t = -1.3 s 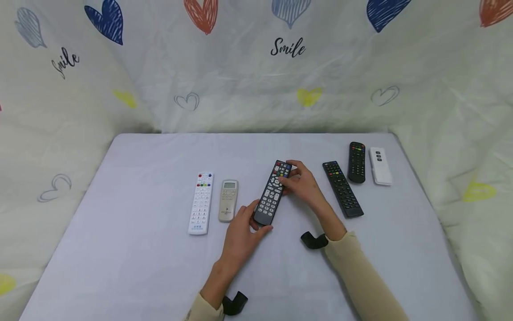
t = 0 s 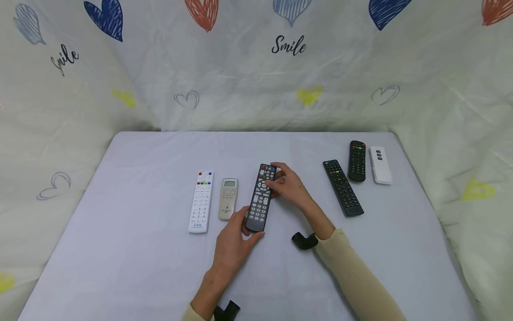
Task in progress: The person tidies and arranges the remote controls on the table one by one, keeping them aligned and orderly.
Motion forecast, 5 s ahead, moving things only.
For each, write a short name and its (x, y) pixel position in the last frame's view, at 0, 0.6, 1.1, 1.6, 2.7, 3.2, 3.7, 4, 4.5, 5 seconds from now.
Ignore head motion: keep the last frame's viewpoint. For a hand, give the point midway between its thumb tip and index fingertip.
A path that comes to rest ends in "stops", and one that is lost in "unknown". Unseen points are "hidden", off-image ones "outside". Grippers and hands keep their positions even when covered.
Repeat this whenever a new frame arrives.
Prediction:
black remote with white buttons: (261, 198) (255, 201) stops
left hand: (263, 221) (258, 225) (256, 225) (258, 226) (257, 222) (273, 210) (287, 207) (294, 203) (303, 193) (313, 186)
right hand: (275, 173) (267, 175) (262, 176) (260, 177) (267, 177) (281, 182) (294, 193) (304, 197) (323, 202) (341, 209)

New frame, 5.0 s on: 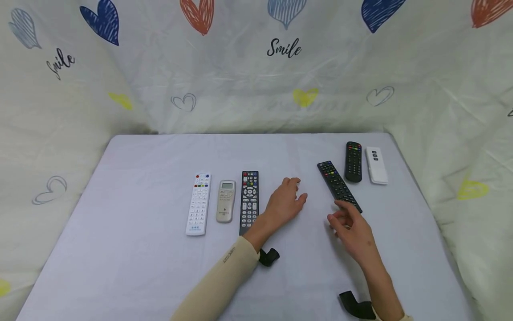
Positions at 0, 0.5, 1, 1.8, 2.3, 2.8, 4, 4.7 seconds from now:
long slim black remote: (340, 188) (340, 188) (340, 188) (340, 188) (340, 188) (339, 190) (332, 191) (326, 194)
left hand: (310, 187) (312, 181) (319, 175) (321, 166) (329, 166) (331, 169) (326, 167) (325, 168)
right hand: (339, 209) (353, 209) (367, 213) (365, 214) (363, 214) (361, 217) (350, 217) (341, 216)

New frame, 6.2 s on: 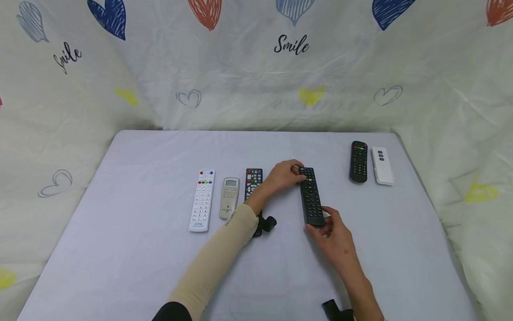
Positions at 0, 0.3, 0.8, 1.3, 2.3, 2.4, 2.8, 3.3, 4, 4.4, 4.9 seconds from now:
long slim black remote: (311, 196) (308, 196) (302, 194) (296, 194) (287, 192) (287, 192) (282, 194) (280, 196) (280, 198) stops
left hand: (311, 172) (308, 171) (303, 169) (296, 168) (290, 166) (290, 167) (285, 168) (283, 170) (282, 174) stops
right hand: (324, 218) (320, 217) (313, 216) (306, 215) (297, 215) (296, 215) (293, 216) (290, 219) (288, 221) stops

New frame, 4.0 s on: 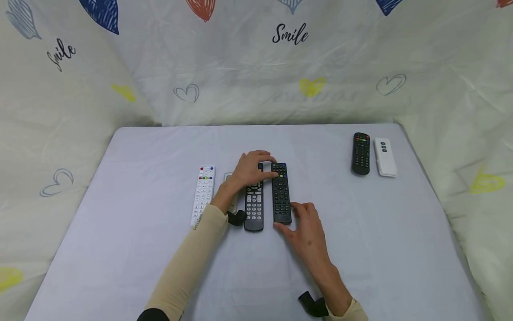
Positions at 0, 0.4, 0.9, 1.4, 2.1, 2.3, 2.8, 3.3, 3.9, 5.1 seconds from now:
left hand: (283, 168) (282, 170) (281, 171) (282, 168) (291, 161) (295, 160) (305, 157) (310, 156) (329, 154) (359, 168)
right hand: (289, 216) (290, 217) (290, 218) (291, 217) (314, 209) (320, 207) (335, 200) (349, 194) (356, 190) (389, 152)

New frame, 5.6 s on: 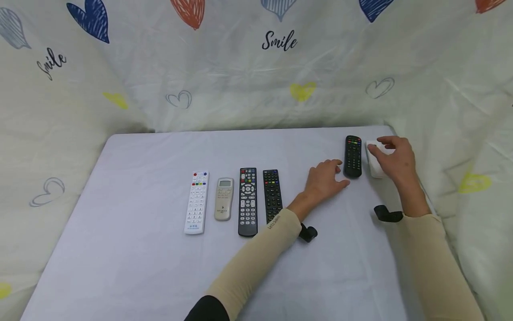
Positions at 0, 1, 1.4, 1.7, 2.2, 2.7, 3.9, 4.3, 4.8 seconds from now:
short rounded black remote: (353, 156) (353, 156) (353, 157) (353, 157) (353, 160) (355, 157) (342, 165) (338, 169) (332, 175)
left hand: (353, 172) (357, 173) (357, 171) (359, 170) (358, 171) (359, 171) (350, 177) (346, 182) (341, 188)
right hand: (383, 142) (372, 141) (368, 141) (367, 140) (368, 145) (371, 140) (352, 144) (348, 148) (341, 154)

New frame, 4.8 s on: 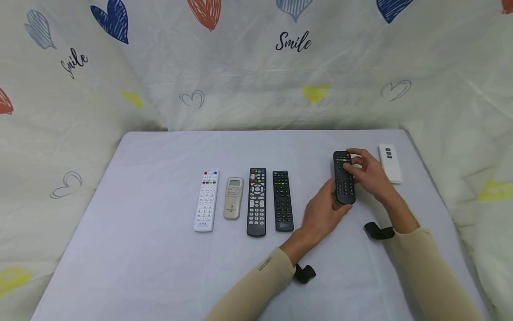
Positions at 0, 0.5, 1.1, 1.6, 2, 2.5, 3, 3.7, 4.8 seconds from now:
short rounded black remote: (344, 177) (337, 184) (329, 191) (323, 193) (319, 195) (313, 198) stops
left hand: (352, 191) (348, 199) (338, 205) (332, 208) (328, 210) (321, 212) stops
right hand: (354, 157) (346, 163) (338, 170) (331, 172) (326, 175) (319, 178) stops

